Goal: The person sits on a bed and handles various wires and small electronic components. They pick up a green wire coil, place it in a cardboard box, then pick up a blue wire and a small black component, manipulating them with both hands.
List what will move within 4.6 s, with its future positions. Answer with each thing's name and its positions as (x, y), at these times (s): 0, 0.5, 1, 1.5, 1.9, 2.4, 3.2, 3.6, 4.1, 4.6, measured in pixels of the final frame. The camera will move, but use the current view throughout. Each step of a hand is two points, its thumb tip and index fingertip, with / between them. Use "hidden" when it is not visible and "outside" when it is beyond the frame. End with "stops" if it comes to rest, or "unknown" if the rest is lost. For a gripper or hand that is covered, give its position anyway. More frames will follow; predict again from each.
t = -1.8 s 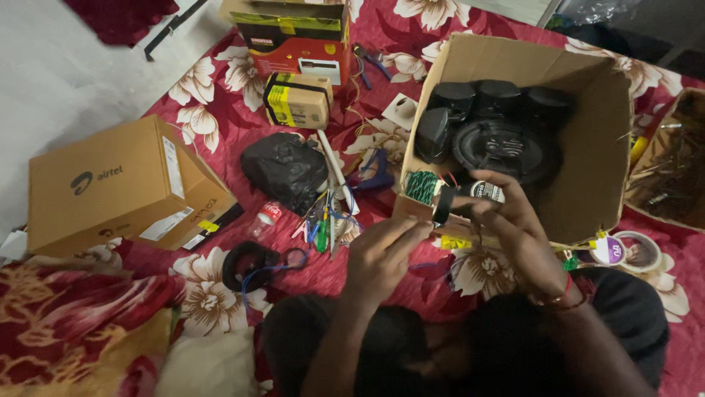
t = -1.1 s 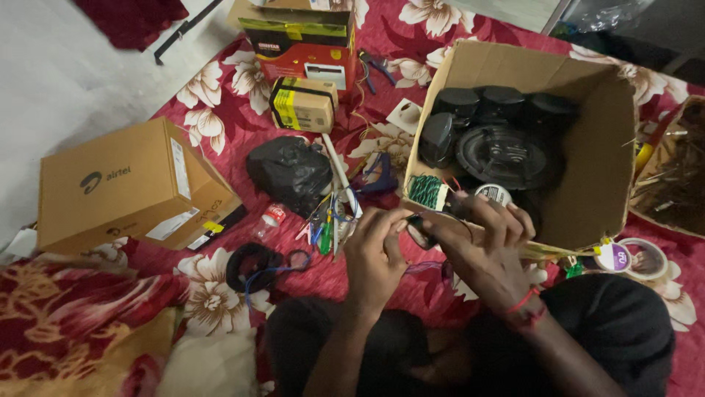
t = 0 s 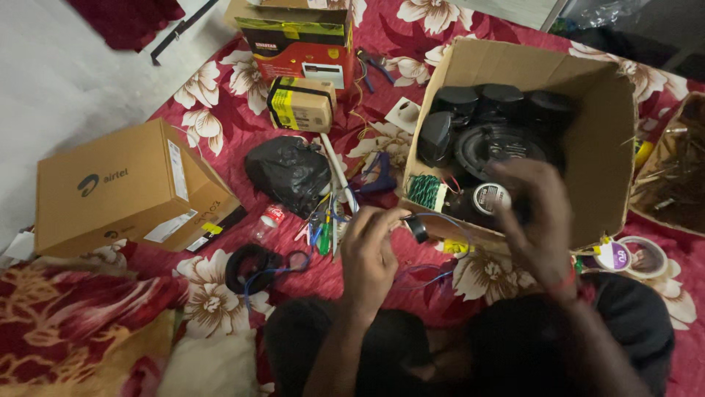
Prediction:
black electrical tape roll: (418, 228) (432, 235) (425, 230) (423, 223) (421, 223) (425, 222) (434, 212) (415, 215) (419, 234) (423, 217)
thin blue wire: (432, 268) (422, 271) (453, 282) (419, 278) (417, 267) (412, 265) (446, 272) (436, 263) (416, 274) (446, 273)
left hand: (381, 234)/(401, 208) (388, 234)/(404, 213) (399, 227)/(418, 213) (398, 228)/(393, 192) (392, 231)/(405, 206) (397, 228)/(409, 216) (405, 228)/(416, 222) (383, 227)/(398, 203) (389, 223)/(401, 210) (392, 229)/(406, 221)
right hand: (489, 203)/(510, 171) (450, 242)/(468, 222) (462, 230)/(443, 215) (437, 239)/(453, 216) (429, 257)/(446, 226) (432, 250)/(440, 223) (480, 209)/(470, 183) (480, 234)/(495, 210) (439, 259)/(447, 235) (470, 230)/(451, 187)

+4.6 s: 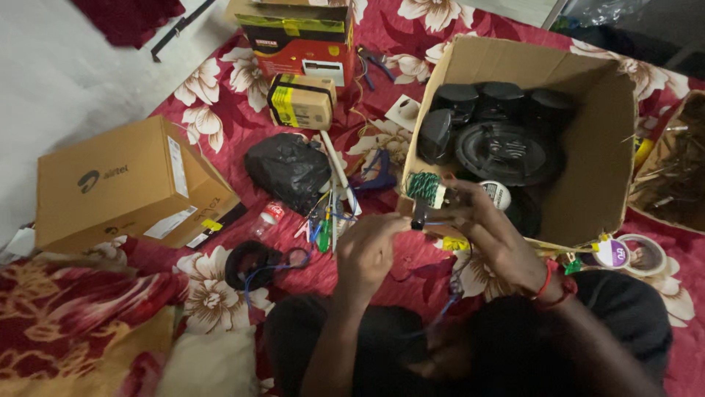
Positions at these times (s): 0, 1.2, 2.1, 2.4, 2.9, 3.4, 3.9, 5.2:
black electrical tape roll: (420, 214) (417, 221) (414, 227) (407, 228) (405, 226) (402, 359) (445, 206) (433, 209)
thin blue wire: (443, 270) (413, 259) (410, 262) (405, 268) (401, 269) (365, 234) (405, 272) (419, 254)
left hand: (389, 226)/(402, 218) (403, 222)/(399, 202) (399, 232)/(403, 209) (390, 214)/(392, 208) (382, 211)/(390, 203) (338, 180)/(342, 179) (397, 212)/(395, 213) (402, 229)/(411, 214)
right hand: (467, 227)/(447, 184) (411, 239)/(412, 204) (404, 247)/(401, 212) (401, 245)/(402, 220) (390, 234)/(392, 219) (415, 264)/(415, 236) (434, 214)/(436, 194) (427, 216)/(420, 203)

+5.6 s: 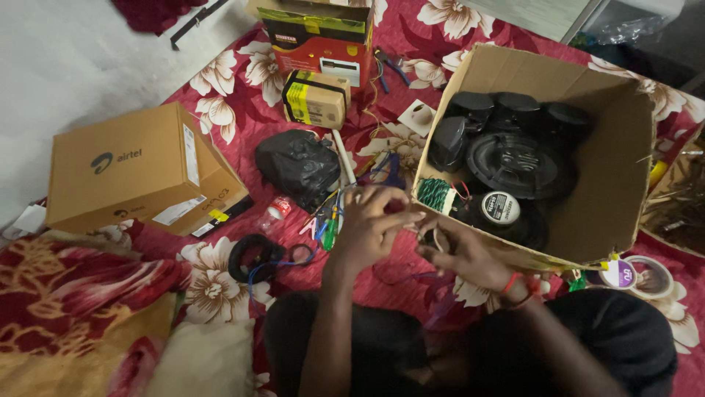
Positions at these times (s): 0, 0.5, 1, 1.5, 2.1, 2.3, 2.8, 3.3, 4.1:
black electrical tape roll: (435, 239) (420, 241) hidden hidden (457, 205) (460, 207) (460, 211) hidden hidden
thin blue wire: (413, 270) (401, 272) (407, 273) (398, 285) (405, 278) (402, 283) (401, 287) (404, 290) (396, 295)
left hand: (406, 222)/(423, 217) (400, 217)/(407, 207) (405, 219)/(415, 222) (401, 215)/(409, 232) (407, 222)/(415, 213) (407, 222)/(414, 210) (415, 224)/(416, 216) (417, 223)/(417, 211) (407, 218)/(409, 208)
right hand: (428, 256)/(421, 234) (407, 241)/(410, 227) (424, 201)/(416, 197) (439, 202)/(433, 198) (441, 207)/(438, 198) (437, 213)/(436, 204) (432, 217)/(430, 200) (440, 213)/(439, 204) (441, 204)/(437, 194)

